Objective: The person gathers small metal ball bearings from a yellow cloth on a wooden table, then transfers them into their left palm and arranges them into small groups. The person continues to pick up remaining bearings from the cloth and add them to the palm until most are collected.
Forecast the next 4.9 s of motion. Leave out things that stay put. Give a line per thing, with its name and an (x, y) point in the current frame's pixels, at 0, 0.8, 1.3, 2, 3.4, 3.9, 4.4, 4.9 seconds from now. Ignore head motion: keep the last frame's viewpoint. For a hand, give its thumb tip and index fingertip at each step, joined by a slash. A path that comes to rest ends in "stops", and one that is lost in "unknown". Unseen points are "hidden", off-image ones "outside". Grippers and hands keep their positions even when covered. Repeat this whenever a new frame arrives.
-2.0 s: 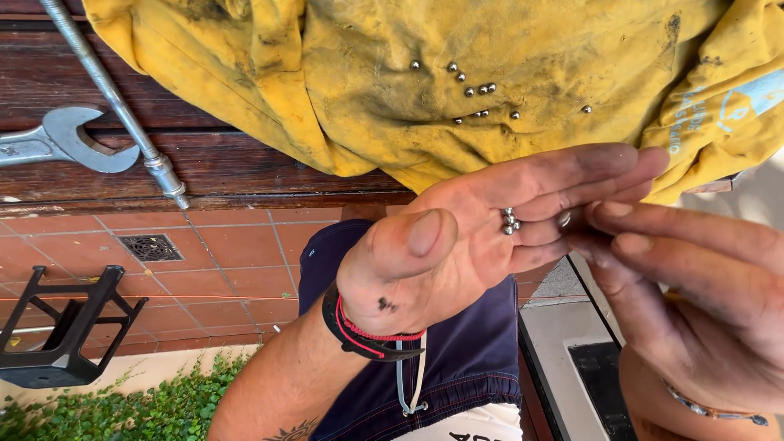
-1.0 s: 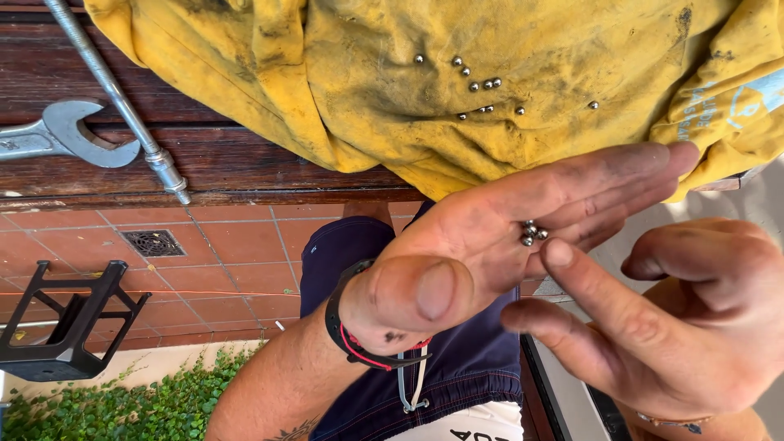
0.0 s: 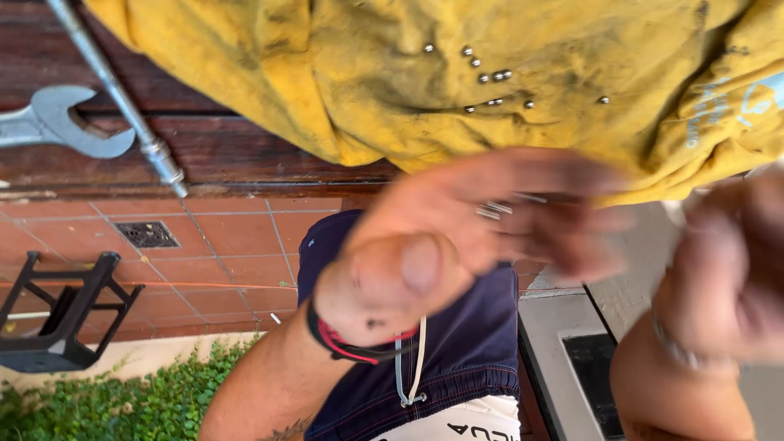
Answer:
bunch of steel ball bearings: (492, 211) (504, 222) (511, 229) (479, 226) hidden (440, 210) (469, 234) (434, 234)
steel ball bearing: (604, 99) (670, 184) (718, 247) hidden hidden hidden hidden hidden
left hand: (449, 261)/(580, 169) (455, 214)/(505, 188) (510, 225)/(579, 180) (481, 199)/(544, 185) (428, 206)/(471, 188) (436, 178)/(502, 159) (449, 223)/(556, 161) (475, 248)/(531, 187)
right hand: (699, 197)/(676, 210) (583, 138)/(583, 147) (679, 258)/(717, 168) (593, 189)/(634, 187) (514, 107)/(501, 94) (510, 232)/(521, 203) (623, 163)/(672, 136) (568, 111)/(578, 102)

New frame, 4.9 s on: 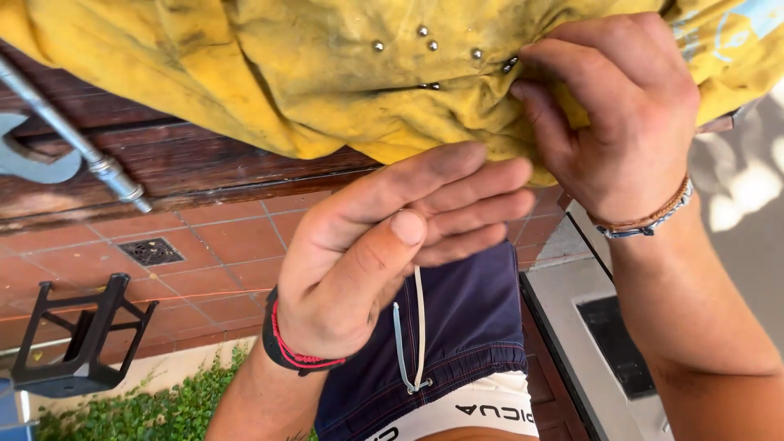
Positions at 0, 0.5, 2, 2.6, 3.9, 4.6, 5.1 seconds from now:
bunch of steel ball bearings: (382, 213) (354, 217) (423, 236) (464, 240) hidden (340, 179) (361, 189)
steel ball bearing: (506, 67) hidden hidden (698, 274) hidden hidden hidden
steel ball bearing: (477, 54) (477, 54) (477, 54) (477, 54) (477, 54) (456, 136) (443, 185)
left hand: (414, 223)/(473, 152) (381, 232)/(418, 172) (509, 246)/(522, 206) (444, 224)/(530, 190) (395, 156)/(440, 184) (382, 146)/(393, 192) (327, 150)/(419, 132)
right hand: (521, 67)/(528, 55) (498, 66)/(500, 66) (554, 245)/(557, 207) (686, 319)/outside (493, 37)/(478, 41) (479, 80)/(472, 79) (449, 196)/(530, 146)

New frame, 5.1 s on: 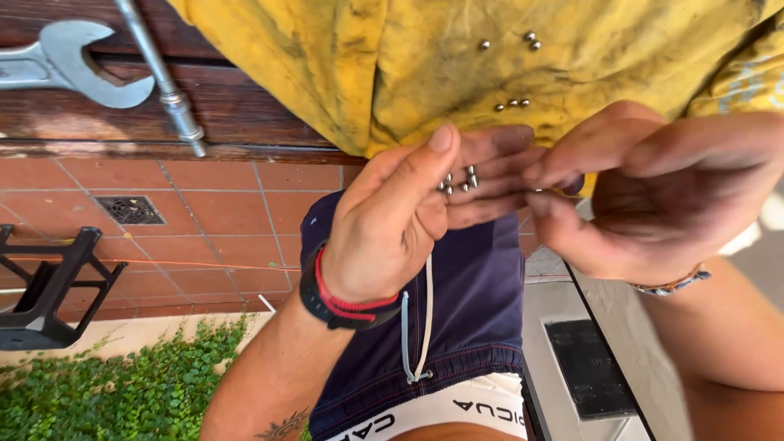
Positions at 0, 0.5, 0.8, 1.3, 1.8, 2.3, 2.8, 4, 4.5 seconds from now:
bunch of steel ball bearings: (459, 181) (527, 225) (524, 220) (490, 193) (462, 171) (439, 153) (521, 164) hidden hidden
steel ball bearing: (539, 190) (654, 221) (623, 235) hidden hidden hidden hidden hidden hidden
steel ball bearing: (524, 103) (524, 103) (524, 103) (526, 104) (529, 105) (531, 107) (632, 139) hidden hidden
steel ball bearing: (512, 103) (512, 103) (512, 103) hidden hidden hidden (620, 149) hidden hidden
steel ball bearing: (535, 45) (535, 45) (535, 45) (535, 45) (535, 45) (535, 45) (535, 45) hidden (553, 23)
left hand: (446, 141)/(518, 138) (519, 190)/(593, 178) (520, 190)/(591, 172) (454, 147)/(491, 164) (448, 134)/(475, 138) (433, 113)/(485, 120) (508, 136)/(566, 118) (430, 167)/(460, 188) (431, 166)/(456, 176)
right hand: (537, 201)/(643, 167) (653, 229)/(727, 132) (619, 237)/(721, 125) (540, 112)/(507, 104) (520, 123)/(509, 122) (544, 100)/(543, 91) (634, 158)/(632, 125) (525, 49)/(520, 35) (549, 35)/(530, 30)

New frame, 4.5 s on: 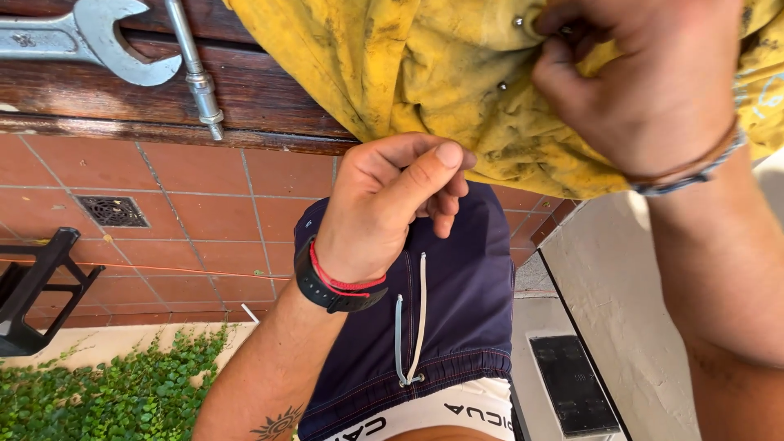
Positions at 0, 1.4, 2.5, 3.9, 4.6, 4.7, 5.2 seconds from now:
bunch of steel ball bearings: hidden (474, 154) (432, 161) hidden (458, 143) (481, 137) outside
steel ball bearing: (566, 29) (651, 129) hidden hidden hidden hidden hidden
steel ball bearing: (518, 22) (518, 22) (518, 22) (518, 22) (690, 57) (738, 71) hidden
left hand: (453, 154)/(473, 167) (471, 110)/(526, 122) (434, 123)/(475, 129) (442, 107)/(493, 114) (436, 98)/(516, 96) (434, 84)/(540, 85) outside
right hand: (561, 41)/(544, 35) outside/(614, 87) (499, 105)/(497, 96) outside (680, 80)/(680, 52) (720, 97)/(731, 61) outside

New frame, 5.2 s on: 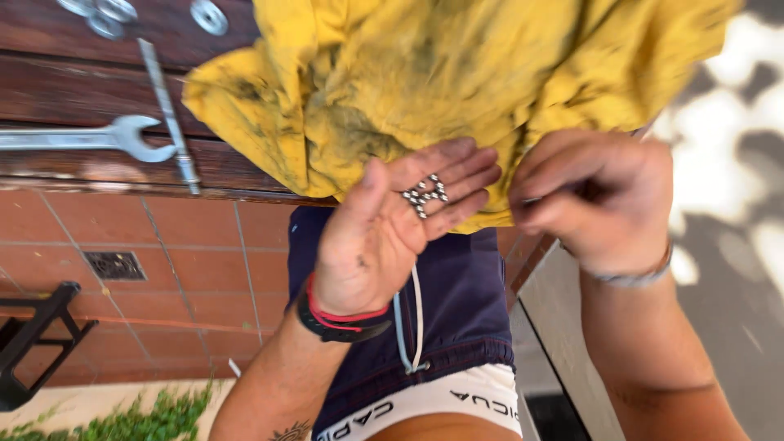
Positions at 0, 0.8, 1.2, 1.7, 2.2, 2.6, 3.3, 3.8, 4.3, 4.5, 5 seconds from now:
right hand: (527, 210)/(528, 194) outside unknown

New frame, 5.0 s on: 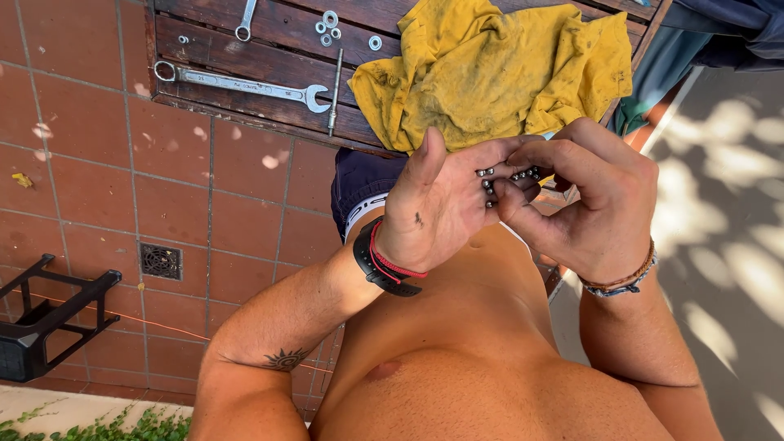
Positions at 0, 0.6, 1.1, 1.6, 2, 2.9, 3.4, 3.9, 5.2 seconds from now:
bunch of steel ball bearings: (497, 181) (507, 179) (513, 179) (509, 176) (513, 173) (512, 169) (515, 172) (440, 173) hidden
left hand: (426, 132)/(548, 146) (436, 131)/(555, 140) (443, 131)/(559, 143) (449, 129)/(556, 143) (449, 128)/(558, 144) (450, 120)/(556, 139) (452, 122)/(553, 137) (441, 131)/(469, 172) (336, 55)/(347, 78)
right hand: (517, 182)/(510, 164) (524, 181)/(518, 164) (527, 181)/(521, 162) (519, 180)/(520, 160) (511, 174)/(519, 158) (508, 170)/(517, 154) (505, 192)/(519, 157) (499, 77)/(505, 51) outside

